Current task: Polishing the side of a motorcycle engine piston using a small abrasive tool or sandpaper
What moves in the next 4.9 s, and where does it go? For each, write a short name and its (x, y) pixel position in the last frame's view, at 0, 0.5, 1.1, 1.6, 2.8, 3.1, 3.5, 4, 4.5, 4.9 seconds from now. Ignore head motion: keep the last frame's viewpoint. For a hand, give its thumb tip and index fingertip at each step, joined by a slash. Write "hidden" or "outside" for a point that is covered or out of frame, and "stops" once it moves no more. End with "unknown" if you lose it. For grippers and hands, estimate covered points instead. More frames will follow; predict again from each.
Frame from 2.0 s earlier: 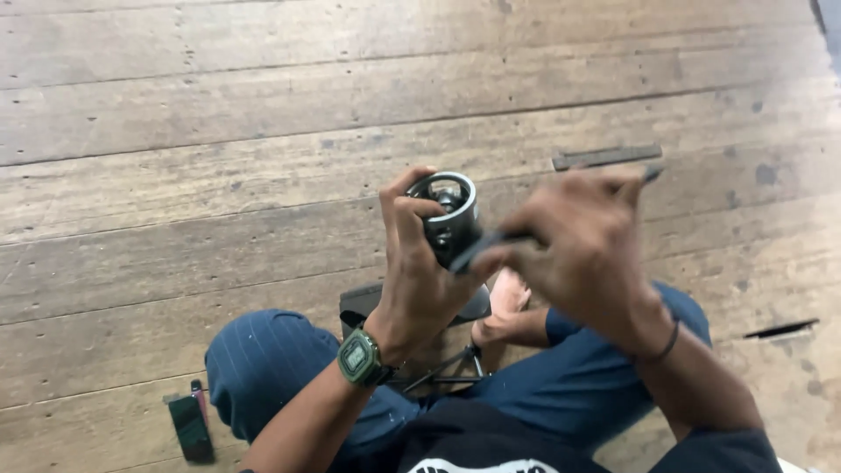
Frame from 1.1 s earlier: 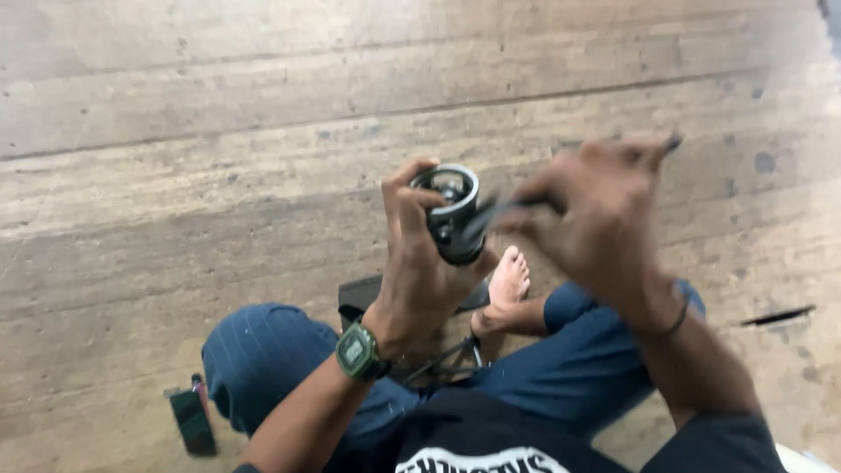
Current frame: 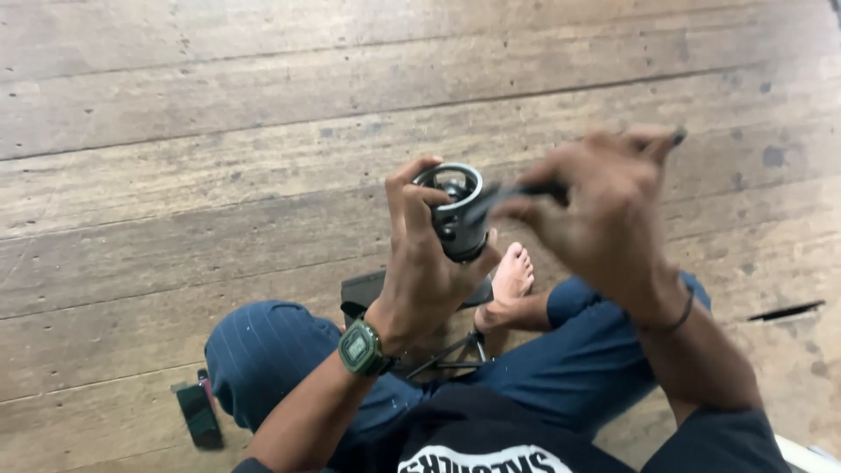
dark metal engine piston: (457, 212) (457, 214) (448, 211) (446, 210) (441, 204) stops
small black wire brush: (556, 189) (559, 184) (535, 222) (529, 230) (529, 215) (532, 206) (527, 208) (522, 210) (516, 222) (533, 196)
left hand: (493, 237)/(449, 201) (496, 240)/(450, 202) (508, 241)/(442, 202) (504, 244)/(437, 202) (499, 236)/(435, 194) (499, 228)/(433, 196) (503, 231)/(436, 190) (498, 233)/(434, 195) (486, 227)/(434, 202) (490, 220)/(435, 199)
right hand: (488, 220)/(529, 191) (490, 217)/(533, 190) (476, 254)/(509, 223) (463, 261)/(510, 232) (477, 255)/(513, 222) (476, 245)/(512, 211) (476, 245)/(512, 212) (473, 251)/(507, 214) (465, 261)/(503, 228) (480, 231)/(517, 200)

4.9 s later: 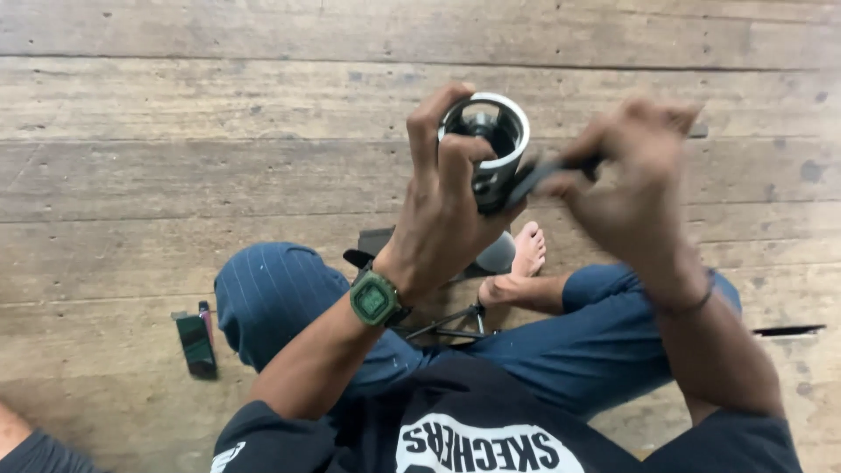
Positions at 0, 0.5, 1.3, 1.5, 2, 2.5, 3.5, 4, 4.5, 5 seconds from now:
small black wire brush: (587, 162) (577, 173) (569, 181) (567, 187) (570, 188) (567, 182) (595, 155) (588, 165) stops
left hand: (535, 182)/(487, 147) (549, 193)/(486, 148) (545, 191)/(481, 147) (541, 203)/(485, 147) (546, 203)/(489, 151) (543, 192)/(485, 152) (528, 182)/(487, 149) (541, 181)/(484, 150) (535, 179)/(486, 151) (542, 187)/(489, 151)
right hand: (524, 191)/(567, 165) (515, 213)/(551, 174) (514, 225)/(549, 182) (508, 223)/(542, 190) (510, 226)/(547, 188) (504, 215)/(542, 183) (537, 187)/(577, 153) (532, 200)/(568, 164) (528, 204)/(568, 161) (529, 205)/(574, 166)

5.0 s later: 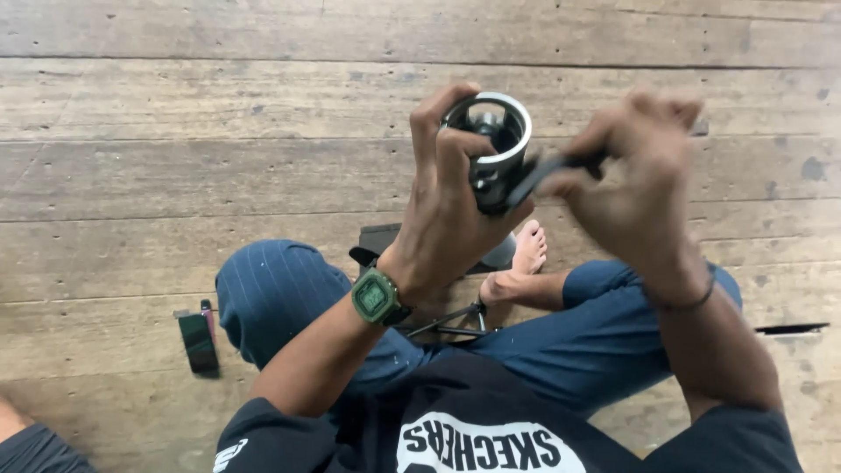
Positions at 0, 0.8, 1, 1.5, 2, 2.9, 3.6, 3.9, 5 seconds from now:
dark metal engine piston: (495, 150) (491, 157) (492, 160) (493, 177) (486, 215) (462, 244) (445, 256) (438, 253) (463, 255)
small black wire brush: (589, 160) (571, 186) (572, 192) (560, 205) (550, 248) (538, 266) (554, 224) (515, 256) (535, 266)
left hand: (541, 181)/(489, 144) (552, 201)/(484, 149) (556, 211)/(486, 148) (533, 222)/(496, 122) (521, 254)/(504, 173) (498, 292)/(470, 206) (482, 295)/(456, 224) (473, 284)/(442, 223) (493, 286)/(460, 228)
right hand: (529, 199)/(573, 160) (507, 222)/(550, 185) (504, 226)/(549, 194) (527, 203)/(530, 210) (490, 287)/(504, 240) (490, 284)/(498, 260) (471, 286)/(537, 208) (457, 292)/(481, 265) (476, 328)/(477, 268)

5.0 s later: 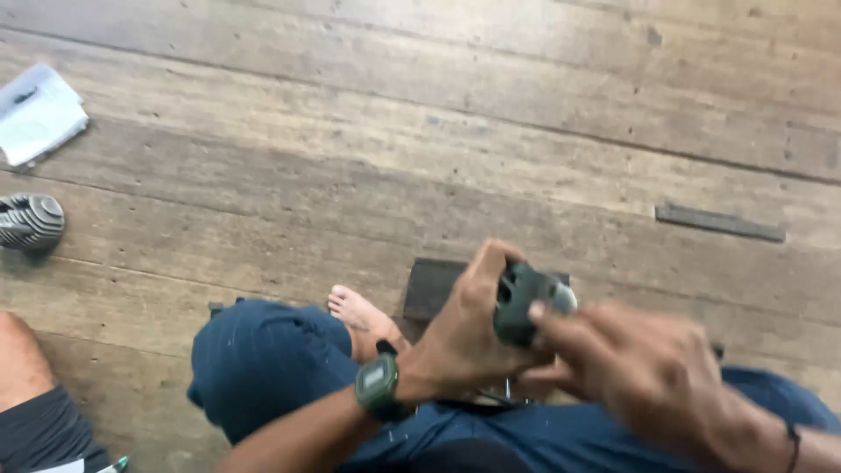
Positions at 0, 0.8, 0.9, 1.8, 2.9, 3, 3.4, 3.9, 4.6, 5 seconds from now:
dark metal engine piston: (524, 304) (517, 318) (522, 315) (514, 294) (538, 285) (537, 281) (548, 277) (557, 265) stops
small black wire brush: (605, 331) (590, 365) (596, 332) (618, 302) (631, 306) (658, 278) (633, 279) (644, 255) (629, 279) (648, 256)
left hand: (551, 343)/(525, 275) (552, 379)/(528, 290) (545, 366)/(532, 288) (541, 338)/(529, 257) (556, 335)/(553, 256) (555, 320)/(555, 251) (559, 326)/(567, 250) (576, 305)/(576, 241) (578, 315)/(575, 241) (570, 308)/(570, 244)
right hand: (526, 385)/(540, 319) (541, 374)/(540, 345) (560, 326)/(571, 320) (566, 301)/(580, 296) (532, 364)/(566, 306) (584, 290)/(590, 277) (575, 306)/(600, 273) (585, 281)/(619, 259) (579, 309)/(606, 278) (579, 284)/(635, 262)

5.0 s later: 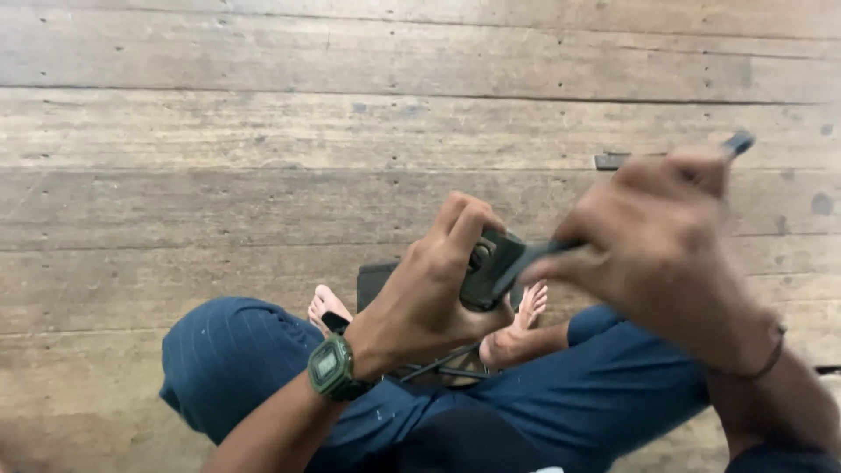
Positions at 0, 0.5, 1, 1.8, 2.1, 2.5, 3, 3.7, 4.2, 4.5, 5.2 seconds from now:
dark metal engine piston: (490, 269) (493, 277) (493, 289) (491, 296) (490, 289) (489, 290) (487, 291) (470, 282) (438, 257) (440, 263) (469, 276)
small black wire brush: (581, 240) (589, 246) (590, 262) (565, 292) (566, 289) (583, 270) (583, 271) (567, 294) (576, 229) (562, 269) (572, 284)
left hand: (514, 305)/(503, 241) (506, 318)/(502, 247) (509, 329)/(506, 256) (532, 336)/(506, 262) (528, 328)/(503, 254) (504, 335)/(500, 257) (505, 336)/(499, 259) (496, 316)/(479, 248) (487, 296)/(441, 213) (490, 305)/(450, 226) (507, 321)/(482, 239)
right hand: (519, 279)/(569, 247) (527, 285)/(572, 249) (525, 307)/(572, 266) (513, 337)/(546, 293) (512, 325)/(547, 291) (522, 314)/(572, 273) (523, 306)/(556, 266) (512, 298)/(510, 275) (561, 258)/(552, 196) (563, 295)/(545, 247) (558, 294)/(552, 260)

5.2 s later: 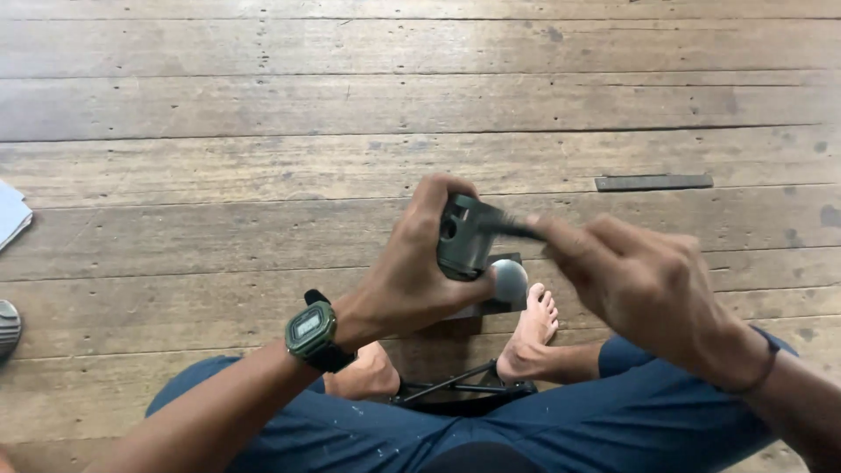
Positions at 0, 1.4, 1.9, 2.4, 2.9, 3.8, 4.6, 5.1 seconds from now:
dark metal engine piston: (468, 238) (458, 228) (457, 225) (456, 229) stops
small black wire brush: (559, 242) (540, 266) (536, 243) (537, 236) (536, 230) (532, 250) (521, 260) (522, 258)
left hand: (503, 277)/(478, 205) (478, 269)/(470, 199) (482, 263)/(467, 197) (482, 267)/(466, 199) (477, 265)/(464, 197) (477, 263)/(462, 199) (483, 275)/(463, 197) (476, 275)/(460, 198)
right hand: (548, 254)/(539, 220) (493, 327)/(493, 250) (488, 320)/(503, 234) (488, 323)/(505, 216) (525, 237)/(511, 207) (484, 324)/(494, 237) (487, 312)/(489, 249) (486, 310)/(492, 249)

